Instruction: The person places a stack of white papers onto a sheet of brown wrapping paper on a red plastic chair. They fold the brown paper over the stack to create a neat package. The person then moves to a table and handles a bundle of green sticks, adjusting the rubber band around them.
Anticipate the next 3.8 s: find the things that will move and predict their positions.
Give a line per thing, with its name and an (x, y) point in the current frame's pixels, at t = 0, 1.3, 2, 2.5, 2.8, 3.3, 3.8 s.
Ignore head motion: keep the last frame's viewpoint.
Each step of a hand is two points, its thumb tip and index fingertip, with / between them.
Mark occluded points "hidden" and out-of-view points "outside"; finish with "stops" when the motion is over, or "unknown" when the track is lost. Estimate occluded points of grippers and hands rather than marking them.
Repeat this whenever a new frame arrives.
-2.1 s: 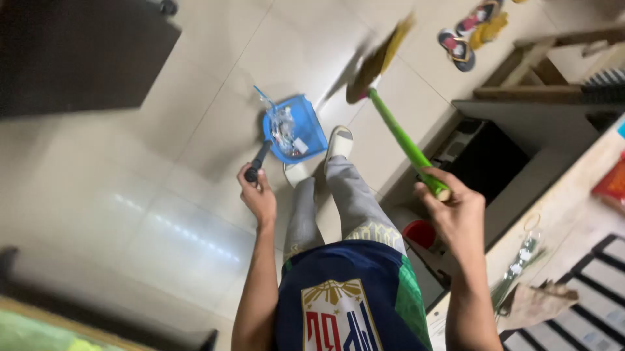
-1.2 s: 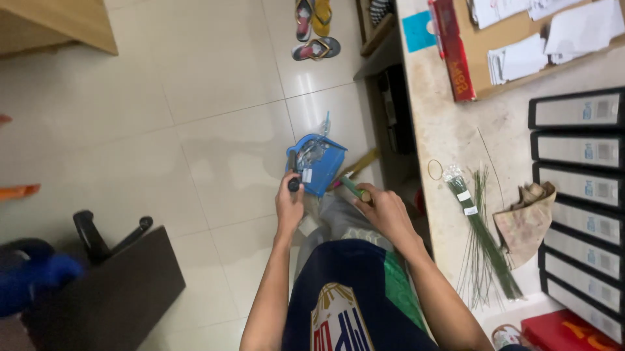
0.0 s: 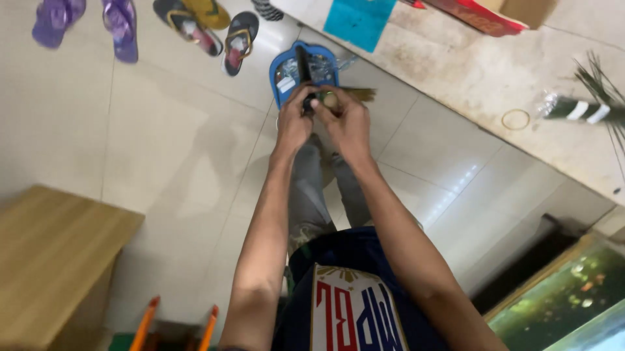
blue dustpan with black handle: (303, 75) (309, 56) (245, 26) (245, 33) (248, 24) (239, 18) (234, 16)
straw broom with green handle: (340, 97) (340, 84) (301, 43) (296, 51) (293, 55) (290, 60) (285, 55)
left hand: (309, 112)/(317, 91) (305, 94)/(312, 69) (279, 66)/(291, 34) (281, 61)/(294, 38) (280, 54)/(290, 31) (276, 61)/(280, 42) (281, 52)/(288, 34)
right hand: (313, 105)/(322, 91) (309, 82)/(319, 68) (287, 38)/(297, 39) (294, 34)/(300, 42) (288, 38)/(297, 44) (287, 42)/(299, 36) (296, 42)/(307, 38)

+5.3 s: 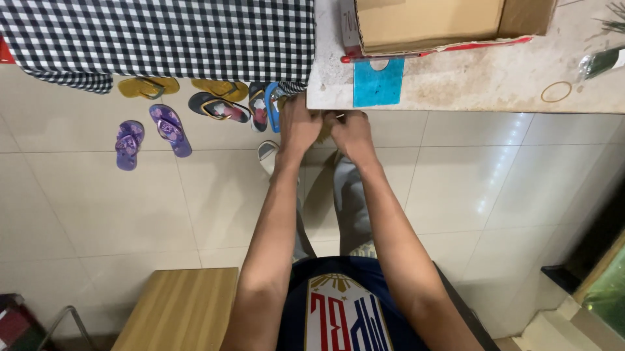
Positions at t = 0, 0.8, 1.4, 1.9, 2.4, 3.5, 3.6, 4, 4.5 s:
blue dustpan with black handle: (275, 105) (270, 98) (280, 105) (278, 108) (276, 107) (275, 105) (275, 105) (295, 99) (295, 99)
straw broom with green handle: (328, 121) (313, 109) (335, 116) (336, 116) (326, 122) (324, 120) (325, 121) (300, 113) (300, 113)
left hand: (317, 109)/(317, 100) (311, 91)/(295, 90) (325, 115)/(323, 98) (327, 117)/(327, 103) (335, 109)/(329, 91) (324, 107)/(319, 92) (321, 110)/(318, 89) (325, 137)/(296, 99) (311, 186)/(292, 153)
right hand: (330, 114)/(332, 108) (320, 111)/(320, 97) (330, 106)/(331, 100) (334, 107)/(338, 101) (339, 105)/(338, 101) (324, 103)/(334, 101) (324, 105)/(334, 102) (326, 137)/(344, 120) (324, 183)/(335, 171)

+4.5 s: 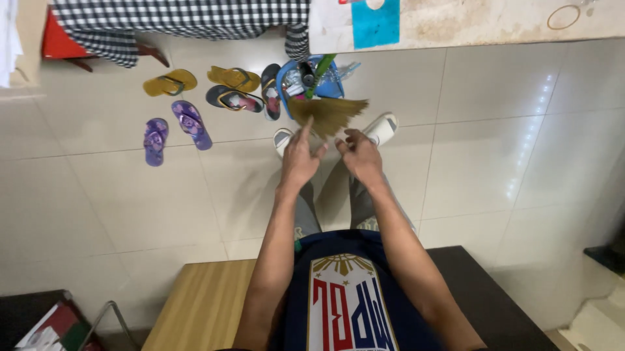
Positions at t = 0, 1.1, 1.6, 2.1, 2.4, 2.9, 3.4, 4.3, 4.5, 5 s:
left hand: (325, 145)/(306, 112) (351, 262)/(330, 241) (239, 321)/(218, 296) (156, 333)/(150, 318) (92, 323)/(103, 300) outside outside outside outside outside
right hand: (338, 142)/(348, 132) (335, 242)/(333, 222) (225, 291)/(222, 268) (133, 271)/(139, 248) (47, 224)/(58, 202) outside outside outside/(19, 33) outside/(21, 21) outside/(17, 17)

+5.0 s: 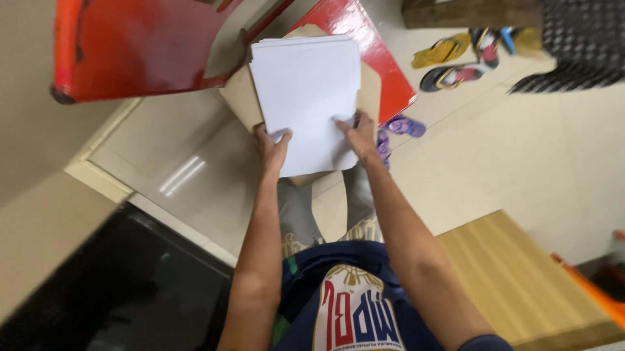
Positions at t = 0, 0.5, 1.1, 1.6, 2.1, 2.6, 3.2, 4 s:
large brown paper envelope: (298, 105) (298, 105) (298, 105) (276, 97) (286, 110) (286, 118) (293, 148) (291, 158)
large stack of white papers: (308, 104) (309, 105) (328, 111) (356, 113) (356, 111) (357, 109) (362, 89) (357, 69)
left hand: (290, 133)/(264, 124) (288, 126)/(267, 118) (301, 118)/(282, 114) (316, 131)/(306, 119) (303, 91)/(279, 49) (299, 81)/(285, 60) (272, 131)/(272, 128) (241, 168)/(245, 169)
right hand: (336, 120)/(353, 111) (337, 117)/(359, 118) (355, 126)/(361, 123) (381, 136)/(385, 127) (382, 134)/(384, 129) (384, 131)/(387, 124) (389, 111)/(394, 103) (386, 84)/(390, 71)

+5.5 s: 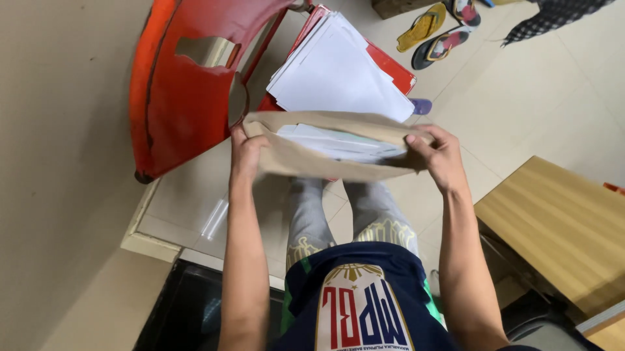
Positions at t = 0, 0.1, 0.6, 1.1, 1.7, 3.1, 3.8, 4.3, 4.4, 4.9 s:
large brown paper envelope: (334, 146) (336, 148) (334, 150) (344, 149) (337, 157) (330, 150) (336, 137) (319, 120) (316, 122) (319, 141)
thin sheaf of white papers: hidden hidden hidden hidden hidden (321, 81) (315, 82) (345, 29) (353, 14) (364, 39)
left hand: (267, 142)/(269, 128) (267, 136)/(268, 124) (325, 157)/(321, 144) (344, 154)/(336, 142) (342, 160)/(330, 146) (339, 163)/(328, 134) (339, 156)/(328, 115) (328, 147)/(310, 113) (327, 148)/(312, 119) (333, 144)/(317, 118)
right hand: (409, 138)/(409, 132) (406, 144)/(403, 142) (405, 163)/(399, 155) (406, 169)/(395, 162) (367, 68)/(372, 61) (353, 83)/(364, 61) (352, 95)/(354, 87) (388, 63)/(395, 70) (409, 43)/(410, 51) (478, 66)/(474, 65)

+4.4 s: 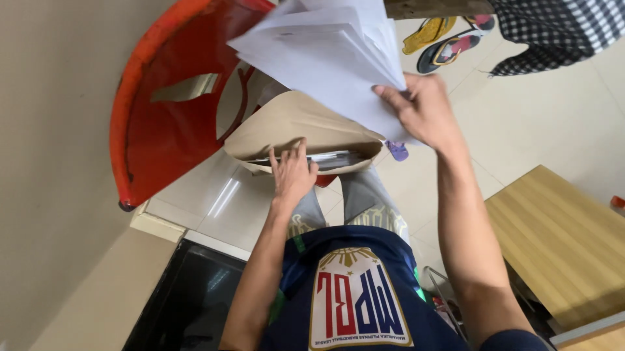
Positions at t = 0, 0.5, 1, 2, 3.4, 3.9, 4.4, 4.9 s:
large brown paper envelope: (303, 139) (306, 156) (313, 162) (318, 163) (325, 157) (323, 146) (317, 149) (318, 149)
thin sheaf of white papers: (327, 59) (325, 98) (291, 144) (321, 186) (303, 167) (310, 157) (314, 156) (317, 151)
left hand: (312, 164)/(299, 136) (319, 160)/(305, 134) (323, 170)/(314, 158) (312, 201)/(306, 176) (301, 189)/(300, 177) (308, 188)/(301, 179) stops
right hand: (379, 90)/(382, 95) (429, 132)/(424, 132) (347, 142)/(344, 135) (359, 185)/(342, 177) (316, 165)/(313, 162) (321, 156)/(315, 131) (353, 101)/(352, 105) (356, 109)/(369, 79)

